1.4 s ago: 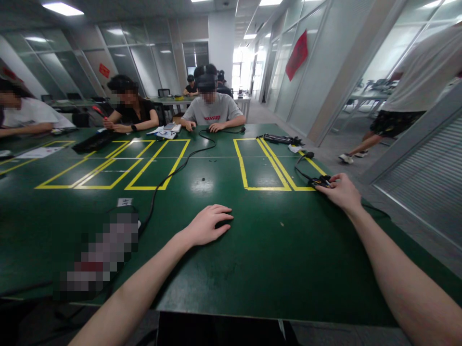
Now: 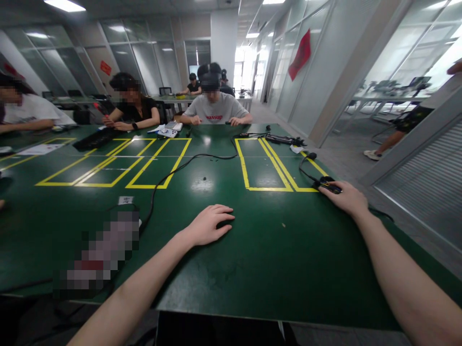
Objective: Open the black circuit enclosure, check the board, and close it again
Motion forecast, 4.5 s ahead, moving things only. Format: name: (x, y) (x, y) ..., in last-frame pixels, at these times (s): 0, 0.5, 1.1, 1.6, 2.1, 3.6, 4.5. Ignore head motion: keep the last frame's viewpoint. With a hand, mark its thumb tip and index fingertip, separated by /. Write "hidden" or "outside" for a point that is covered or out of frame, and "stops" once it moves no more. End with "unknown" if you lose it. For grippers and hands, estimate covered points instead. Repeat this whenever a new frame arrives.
black enclosure lid: (327, 181) (252, 200) (238, 214) (236, 204) stops
black enclosure base: (329, 190) (255, 215) (240, 234) (239, 231) (239, 231) (238, 233) (237, 225)
circuit board with black power cord: (331, 186) (260, 212) (241, 228) (236, 216) (236, 217) (238, 229) (237, 221)
left hand: (231, 227)/(236, 221) (233, 229)/(239, 213) (232, 232)/(238, 223) (233, 230)/(238, 208) (220, 215)/(223, 215) (225, 227)/(222, 233) (225, 210)/(228, 198)
right hand: (317, 188)/(323, 188) (253, 219)/(253, 210) (251, 230)/(254, 231) (244, 215)/(243, 217) (250, 214)/(247, 214) (251, 236)/(257, 234) (248, 210)/(243, 198)

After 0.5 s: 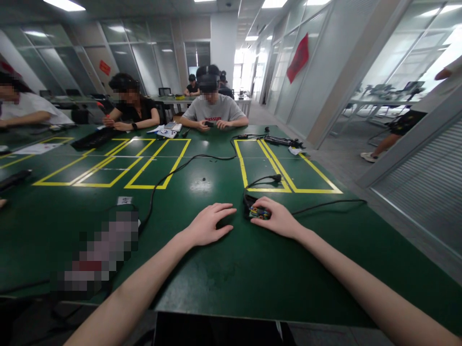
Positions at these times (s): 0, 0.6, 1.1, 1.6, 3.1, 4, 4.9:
black enclosure lid: (250, 201) (237, 215) (235, 205) (232, 204) (232, 204) (234, 204) (237, 221)
black enclosure base: (254, 215) (239, 234) (238, 232) (238, 232) (237, 233) (236, 226) (237, 227)
circuit board with black power cord: (259, 212) (240, 229) (234, 216) (235, 217) (237, 229) (236, 222) (237, 224)
left hand: (232, 229)/(238, 213) (230, 232)/(237, 224) (232, 231)/(237, 208) (219, 216)/(222, 216) (224, 228)/(221, 233) (224, 210)/(227, 199) (224, 230)/(231, 222)
right hand: (251, 220)/(252, 211) (250, 231)/(253, 232) (243, 215)/(242, 218) (249, 215)/(246, 214) (249, 237)/(255, 235) (247, 211)/(242, 199) (252, 229)/(245, 221)

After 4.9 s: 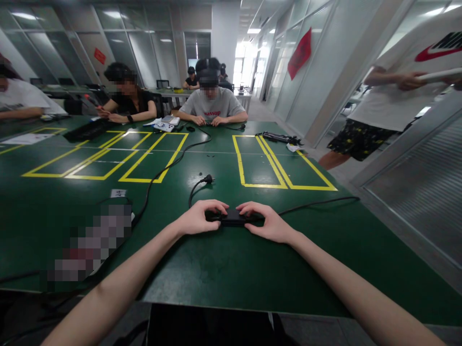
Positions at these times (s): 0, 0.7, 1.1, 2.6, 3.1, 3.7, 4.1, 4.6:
black enclosure lid: (232, 215) (232, 217) (233, 219) hidden (316, 180) (319, 182) hidden hidden
black enclosure base: (232, 222) (232, 222) (233, 224) hidden (311, 189) (315, 188) (314, 189) (306, 189)
circuit board with black power cord: (232, 219) (232, 219) (233, 221) hidden (312, 185) (317, 184) (317, 186) (312, 187)
left hand: (219, 225)/(226, 217) (227, 226)/(232, 213) (231, 225)/(233, 215) (228, 218)/(234, 210) (227, 221)/(233, 215) (228, 222)/(232, 219) stops

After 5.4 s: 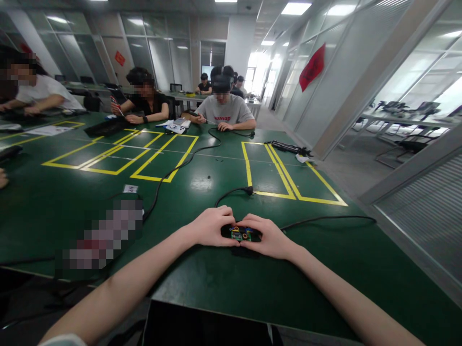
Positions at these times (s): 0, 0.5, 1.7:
black enclosure lid: hidden (234, 217) (234, 208)
circuit board with black power cord: (241, 234) (240, 225) (242, 223)
left hand: (239, 247)/(231, 230) (235, 235)/(229, 220) (233, 225)/(231, 212)
right hand: (240, 243)/(234, 228) (243, 233)/(237, 220) (242, 232)/(235, 211)

